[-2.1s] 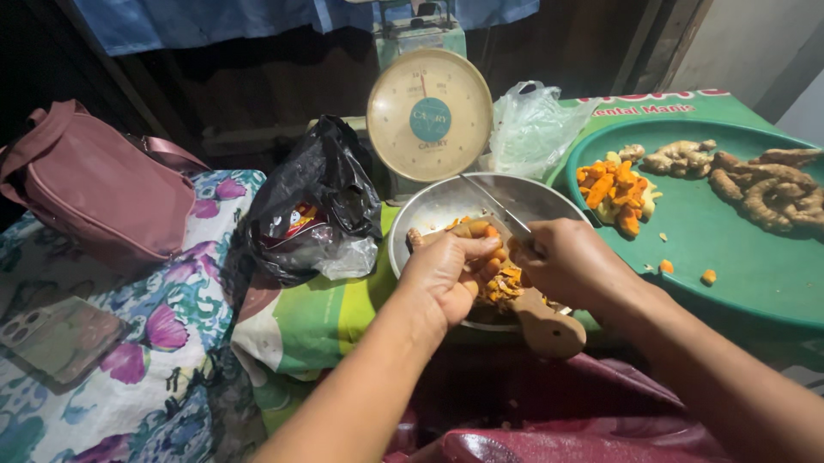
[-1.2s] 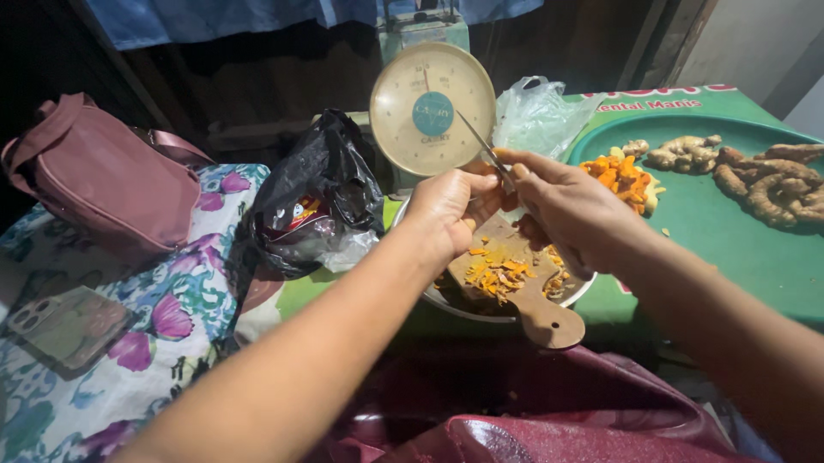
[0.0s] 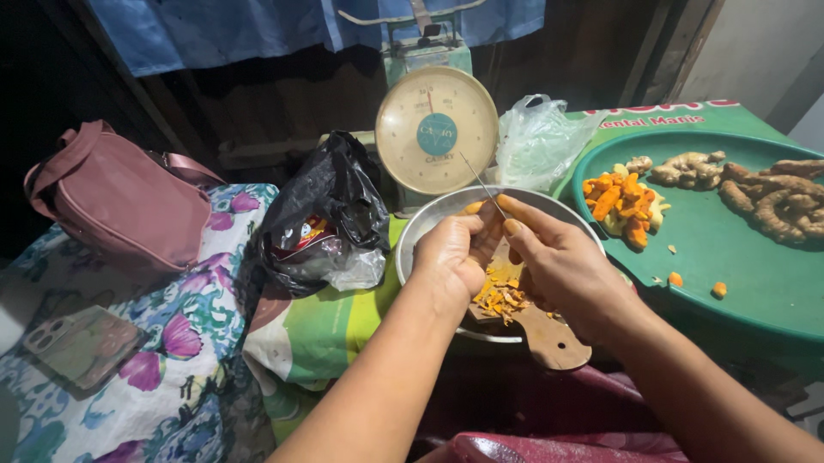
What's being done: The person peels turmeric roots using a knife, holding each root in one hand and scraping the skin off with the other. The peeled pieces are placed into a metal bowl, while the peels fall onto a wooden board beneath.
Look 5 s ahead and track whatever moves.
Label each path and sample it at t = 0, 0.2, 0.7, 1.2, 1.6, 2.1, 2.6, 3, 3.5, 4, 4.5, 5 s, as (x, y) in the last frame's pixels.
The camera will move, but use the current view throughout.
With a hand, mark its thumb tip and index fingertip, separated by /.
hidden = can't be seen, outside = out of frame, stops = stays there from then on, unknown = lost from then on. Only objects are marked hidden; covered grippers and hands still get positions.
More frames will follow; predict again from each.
small kitchen knife: (500, 211) (500, 213) (502, 214) (499, 211) (498, 203) (516, 203) (542, 208) (560, 212) (494, 184) (490, 200) (486, 218) (483, 217)
partly peeled turmeric piece: (478, 210) (478, 211) (485, 210) (488, 208) (488, 206) (459, 212) (420, 216) (410, 212) (456, 214) (456, 217) (469, 211) (475, 212)
metal bowl: (500, 264) (500, 264) (500, 264) (500, 264) (500, 264) (500, 264) (497, 253) (489, 244) (490, 258) stops
small wooden cutting board: (518, 297) (518, 297) (518, 297) (518, 297) (518, 297) (518, 297) (503, 276) (498, 266) (511, 282) stops
left hand: (480, 219)/(480, 207) (482, 218)/(485, 206) (479, 214)/(484, 207) (480, 212)/(483, 207) (484, 209)/(485, 202) (455, 201)/(456, 195) (422, 226)/(424, 216) (414, 222)/(414, 212) (462, 210)/(461, 201) (451, 222)/(452, 210) (464, 210)/(472, 204) (471, 209)/(477, 206)
right hand: (510, 225)/(502, 205) (510, 230)/(495, 206) (508, 228)/(497, 215) (506, 224)/(493, 219) (511, 213)/(496, 212) (521, 194)/(509, 204) (565, 255)/(574, 253) (567, 243)/(564, 229) (502, 189)/(496, 202) (477, 230)/(470, 219) (493, 230)/(481, 213) (496, 229)/(488, 218)

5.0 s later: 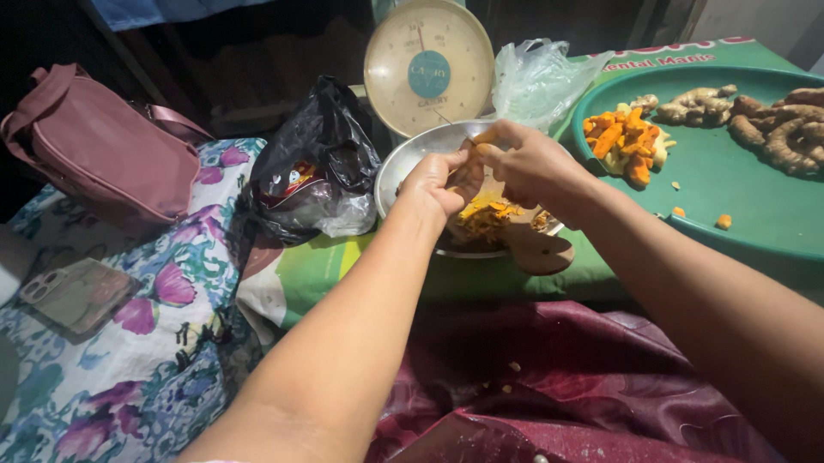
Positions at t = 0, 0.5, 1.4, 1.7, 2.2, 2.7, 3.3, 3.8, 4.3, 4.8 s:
small kitchen knife: (471, 143) (480, 145) (513, 165) (535, 209) (485, 150) (501, 150) (533, 173) (489, 156) (498, 151) (537, 171)
partly peeled turmeric piece: (469, 150) (474, 151) (468, 151) (468, 151) (477, 150) (486, 147) (477, 153) (481, 155) (487, 153) (492, 155)
left hand: (464, 147)/(470, 144) (467, 147)/(474, 144) (464, 150)/(469, 145) (458, 152)/(463, 147) (467, 149)/(475, 146) (474, 148)/(480, 145) (468, 148)/(474, 145) (472, 150)/(481, 148) (479, 156)/(484, 153) (480, 159)/(490, 148)
right hand: (484, 154)/(477, 146) (485, 152)/(476, 152) (502, 145)/(498, 162) (491, 162)/(487, 148) (486, 164)/(482, 149) (500, 158)/(493, 152) (520, 152)/(508, 156) (490, 169)/(484, 149) (498, 158)/(497, 156) (530, 138)/(514, 153)

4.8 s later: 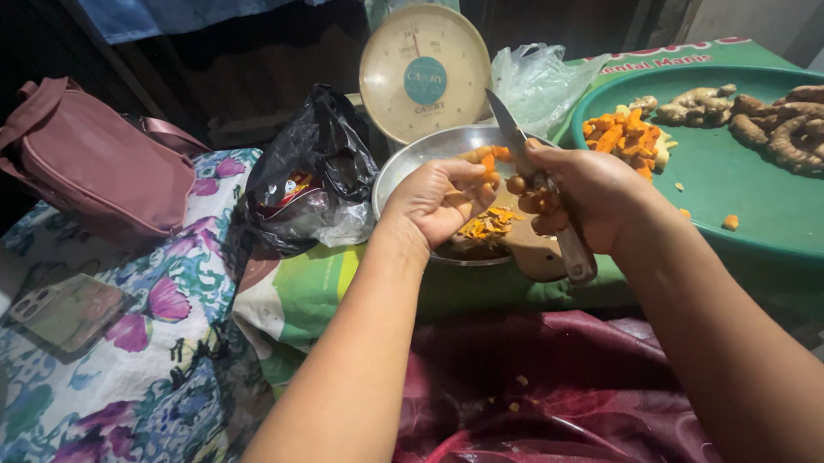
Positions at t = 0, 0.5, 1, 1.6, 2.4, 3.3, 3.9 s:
small kitchen knife: (536, 177) (490, 170) (509, 177) (526, 181) (596, 149) hidden hidden
partly peeled turmeric piece: (489, 162) (480, 156) (481, 160) (493, 163) (557, 161) hidden hidden
left hand: (477, 166)/(487, 156) (470, 167)/(473, 156) (475, 169)/(469, 156) (492, 172)/(485, 159) (500, 187)/(495, 181) (501, 203)/(491, 206) (500, 206)/(491, 207)
right hand: (528, 144)/(512, 160) (493, 175)/(488, 163) (505, 169)/(496, 162) (510, 160)/(503, 161) (558, 171)/(557, 164) (690, 202)/(741, 216) (713, 194)/(718, 189)

